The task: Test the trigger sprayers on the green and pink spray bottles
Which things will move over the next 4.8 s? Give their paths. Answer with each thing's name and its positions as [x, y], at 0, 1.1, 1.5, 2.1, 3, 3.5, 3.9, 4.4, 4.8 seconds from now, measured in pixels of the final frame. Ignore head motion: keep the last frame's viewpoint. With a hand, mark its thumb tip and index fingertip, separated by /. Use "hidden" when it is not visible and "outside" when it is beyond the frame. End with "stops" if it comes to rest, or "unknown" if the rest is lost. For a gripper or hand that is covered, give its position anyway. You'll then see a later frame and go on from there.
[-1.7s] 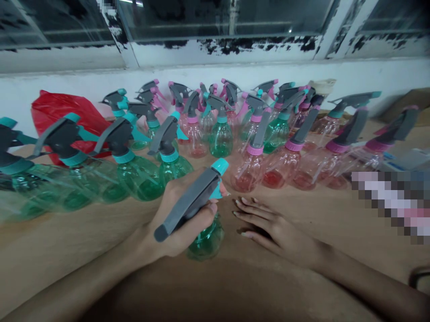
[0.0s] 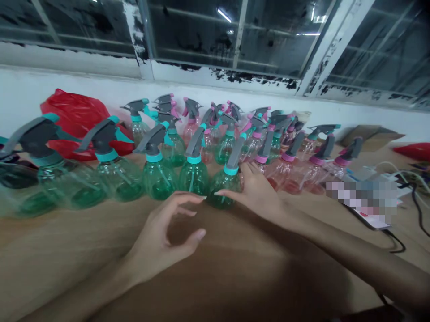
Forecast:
green spray bottle with teal and grey trigger: [228, 176] [233, 160] stops
pink spray bottle with grey trigger head: [261, 160] [261, 160] [257, 162] [269, 187] [240, 198] [241, 197] [242, 196] stops
left hand: [197, 228]/[201, 203] [233, 210]/[234, 211] [254, 214]/[257, 216] [282, 199]/[265, 168] [242, 188]/[242, 190] unknown
right hand: [216, 192]/[233, 175] [264, 177]/[262, 172] [253, 170]/[260, 154] [269, 201]/[271, 187] [263, 219]/[254, 202] [259, 223]/[250, 200] [262, 224]/[252, 200] stops

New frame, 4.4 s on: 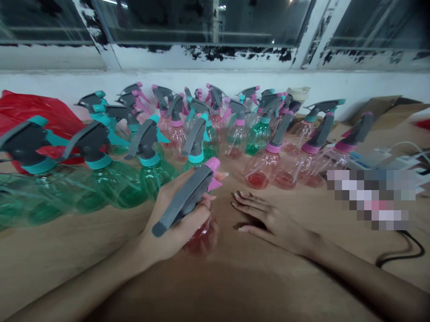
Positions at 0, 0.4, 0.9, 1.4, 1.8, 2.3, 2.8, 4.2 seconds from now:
left hand: [206, 204]/[226, 184] [207, 205]/[225, 185] [204, 204]/[216, 200] [204, 205]/[214, 198] [204, 203]/[217, 195] [206, 201]/[219, 200] [200, 203]/[202, 209] [203, 205]/[215, 199]

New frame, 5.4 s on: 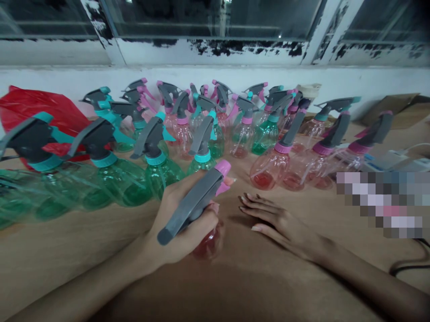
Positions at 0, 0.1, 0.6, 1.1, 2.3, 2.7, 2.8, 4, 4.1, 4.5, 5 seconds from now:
pink spray bottle with grey trigger head: [203, 215] [203, 215] [203, 214] hidden [205, 216] [239, 213] [241, 209] [242, 155] stops
pink spray bottle with grey trigger head: [278, 156] [278, 156] [278, 156] [278, 156] [278, 156] [278, 156] [278, 156] [278, 156] [278, 156] [290, 148] [307, 167]

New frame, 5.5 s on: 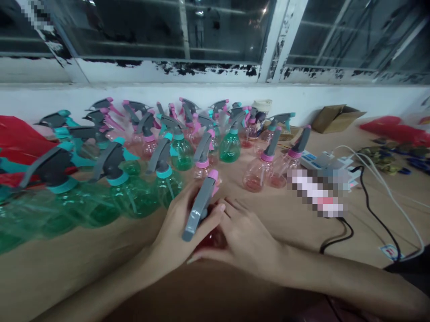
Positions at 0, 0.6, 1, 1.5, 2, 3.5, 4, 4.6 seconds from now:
pink spray bottle with grey trigger head: [205, 219] [158, 227] [160, 229] [158, 228] hidden [158, 227] stops
left hand: [221, 208]/[218, 184] [168, 216]/[178, 207] [168, 218]/[180, 206] [168, 219]/[179, 208] unknown
right hand: [190, 259]/[207, 221] [203, 252]/[197, 223] [205, 244]/[197, 219] stops

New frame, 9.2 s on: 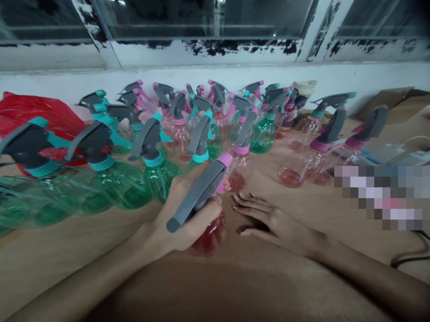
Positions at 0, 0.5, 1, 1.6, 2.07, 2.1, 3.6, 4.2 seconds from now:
pink spray bottle with grey trigger head: [203, 208] [204, 208] [220, 211] [292, 189] [282, 160] [281, 160] [276, 152] [276, 152]
pink spray bottle with grey trigger head: [312, 155] [312, 155] [312, 155] [312, 155] [312, 155] [312, 155] [381, 154] [318, 228]
left hand: [217, 195]/[215, 198] [221, 197]/[230, 187] [236, 196]/[238, 194] [323, 188]/[318, 157] [259, 209]/[265, 191] [256, 211]/[263, 195] [289, 219]/[295, 222] [294, 212]/[300, 185]
right hand: [245, 236]/[233, 207] [245, 236]/[233, 206] [250, 249]/[236, 207] [287, 230]/[284, 188] [278, 180]/[285, 152] [277, 178]/[284, 151] [316, 167]/[326, 159] [248, 262]/[258, 212]

